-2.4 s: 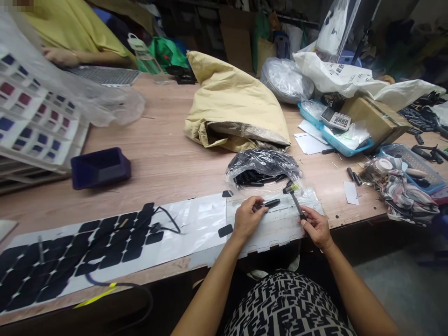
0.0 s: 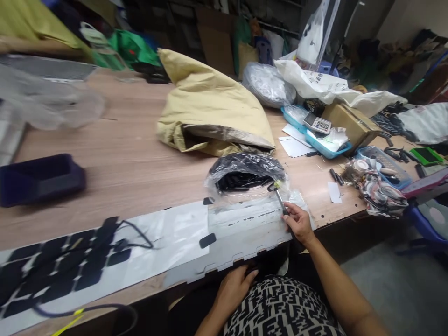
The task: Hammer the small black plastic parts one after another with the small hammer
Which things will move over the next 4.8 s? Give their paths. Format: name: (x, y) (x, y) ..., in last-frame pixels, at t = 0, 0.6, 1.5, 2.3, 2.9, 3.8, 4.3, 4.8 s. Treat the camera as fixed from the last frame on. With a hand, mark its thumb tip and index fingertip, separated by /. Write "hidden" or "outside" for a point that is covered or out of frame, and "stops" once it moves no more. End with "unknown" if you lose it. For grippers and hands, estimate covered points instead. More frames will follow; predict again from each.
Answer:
small hammer with yellow tip: (283, 204) (281, 205) (281, 205) (279, 212) (266, 224) (283, 205) stops
small black plastic part: hidden hidden (251, 187) (251, 210) (248, 210) (252, 213) hidden hidden
left hand: (254, 270)/(255, 269) (258, 220)/(259, 216) (248, 192)/(251, 187) (251, 212)/(253, 206) (251, 212)/(252, 208) (251, 217)/(253, 213) (258, 271)/(260, 270) (260, 222)/(260, 218)
right hand: (283, 216)/(282, 205) (283, 216)/(281, 204) (283, 216)/(281, 204) (281, 224)/(278, 210) (272, 236)/(266, 221) (284, 215)/(282, 205) (283, 218)/(280, 206) (283, 219)/(280, 206)

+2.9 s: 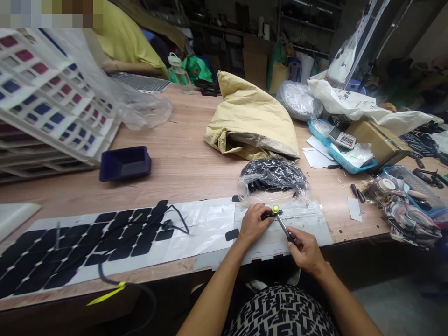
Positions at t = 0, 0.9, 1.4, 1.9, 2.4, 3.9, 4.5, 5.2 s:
small hammer with yellow tip: (286, 231) (302, 214) (300, 216) (299, 216) (301, 218) (289, 229) (301, 216) (301, 217)
small black plastic part: hidden hidden hidden hidden hidden (269, 214) (286, 271) hidden
left hand: (272, 216)/(273, 213) (272, 221)/(274, 218) (271, 277)/(272, 276) (281, 227)/(280, 224) (275, 196)/(272, 194) (271, 216)/(271, 212) (283, 270)/(284, 269) (284, 210)/(283, 208)
right hand: (290, 243)/(286, 227) (303, 225)/(301, 214) (301, 228)/(299, 215) (301, 228)/(300, 215) (302, 228)/(300, 215) (293, 242)/(289, 225) (302, 227)/(300, 215) (303, 228)/(300, 216)

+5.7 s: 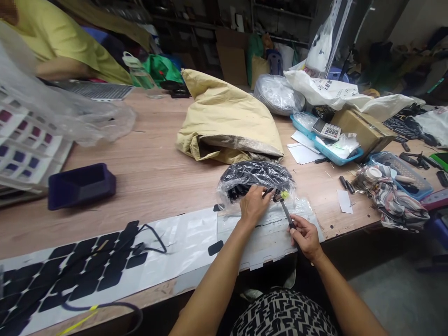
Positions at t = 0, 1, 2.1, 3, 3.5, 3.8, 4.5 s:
small hammer with yellow tip: (289, 217) (275, 232) (290, 214) (295, 212) (296, 213) (294, 213) (278, 228)
small black plastic part: (268, 191) (257, 216) (260, 217) hidden hidden hidden hidden
left hand: (269, 194)/(266, 193) (260, 219)/(259, 215) (259, 219)/(258, 216) (269, 228)/(270, 224) (277, 191)/(275, 192) (263, 215)/(263, 212) (261, 218)/(261, 213)
right hand: (292, 230)/(288, 216) (281, 245)/(275, 228) (291, 225)/(289, 212) (296, 222)/(294, 210) (297, 222)/(295, 211) (295, 223)/(293, 211) (282, 242)/(277, 225)

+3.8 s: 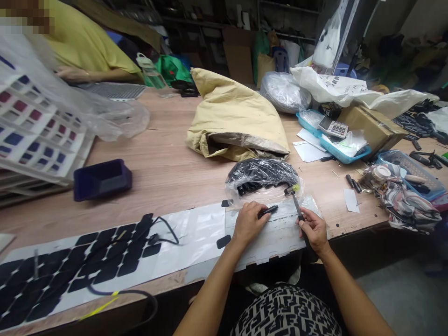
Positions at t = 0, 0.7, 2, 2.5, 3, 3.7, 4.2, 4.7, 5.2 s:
small hammer with yellow tip: (299, 211) (283, 225) (300, 210) (299, 212) (309, 208) (307, 209) (301, 214) (281, 242) (284, 238)
small black plastic part: (268, 211) (265, 211) (275, 266) hidden hidden hidden hidden hidden hidden
left hand: (268, 212)/(268, 209) (266, 214)/(267, 209) (270, 266)/(274, 261) (274, 267)/(276, 264) (283, 193)/(284, 195) (265, 217)/(264, 212) (269, 222)/(268, 215) stops
right hand: (300, 221)/(298, 209) (287, 239)/(282, 222) (300, 220)/(298, 208) (299, 222)/(298, 210) (310, 216)/(309, 205) (307, 216)/(306, 206) (299, 224)/(299, 211) (286, 259)/(281, 240) (289, 255)/(284, 236)

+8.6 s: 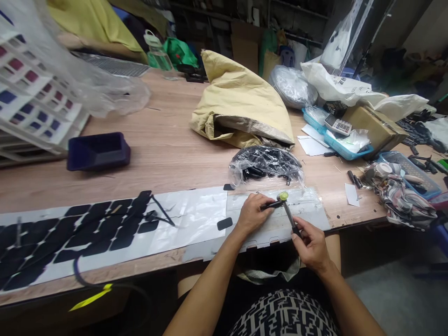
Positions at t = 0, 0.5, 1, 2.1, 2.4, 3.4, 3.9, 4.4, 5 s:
small hammer with yellow tip: (291, 219) (302, 207) (301, 207) (302, 207) (302, 207) (292, 217) (304, 204) (301, 205) (301, 206)
small black plastic part: hidden hidden hidden (278, 189) (275, 198) (273, 202) (279, 206) hidden hidden
left hand: (271, 208)/(276, 202) (274, 214)/(279, 209) (272, 263)/(275, 260) (277, 191)/(275, 188) (271, 203)/(273, 199) (273, 206)/(275, 200) (274, 212)/(276, 207) (271, 266)/(272, 264) (275, 182)/(276, 177)
right hand: (294, 236)/(292, 217) (303, 218)/(301, 205) (303, 219)/(301, 205) (303, 220)/(302, 205) (303, 219)/(302, 205) (294, 231)/(292, 215) (304, 213)/(302, 201) stops

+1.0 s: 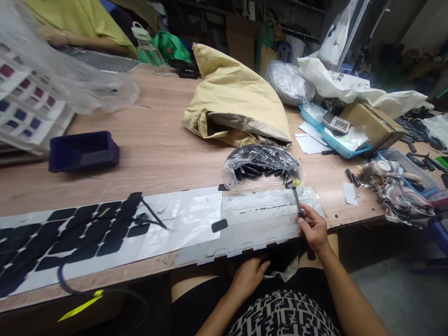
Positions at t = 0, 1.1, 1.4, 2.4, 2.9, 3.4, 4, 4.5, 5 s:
small hammer with yellow tip: (299, 207) (300, 207) (300, 207) (290, 217) (301, 204) (298, 205) (298, 206) (298, 206) (296, 213)
small black plastic part: hidden (275, 188) (272, 198) (270, 202) (275, 207) hidden hidden hidden hidden
small black plastic part: hidden hidden hidden hidden hidden hidden (275, 178) (272, 192) (271, 204)
left hand: (269, 264)/(273, 260) (274, 191)/(272, 187) (267, 203)/(269, 199) (269, 206)/(272, 200) (270, 212)/(273, 208) (268, 267)/(270, 265) (272, 181)/(273, 176) (270, 195)/(270, 192) (270, 207)/(271, 202)
right hand: (300, 219)/(298, 204) (301, 220)/(300, 205) (300, 219)/(299, 205) (292, 232)/(289, 215) (301, 213)/(299, 201) (299, 216)/(298, 203) (299, 216)/(297, 203) (299, 217)/(297, 203) (296, 225)/(294, 209)

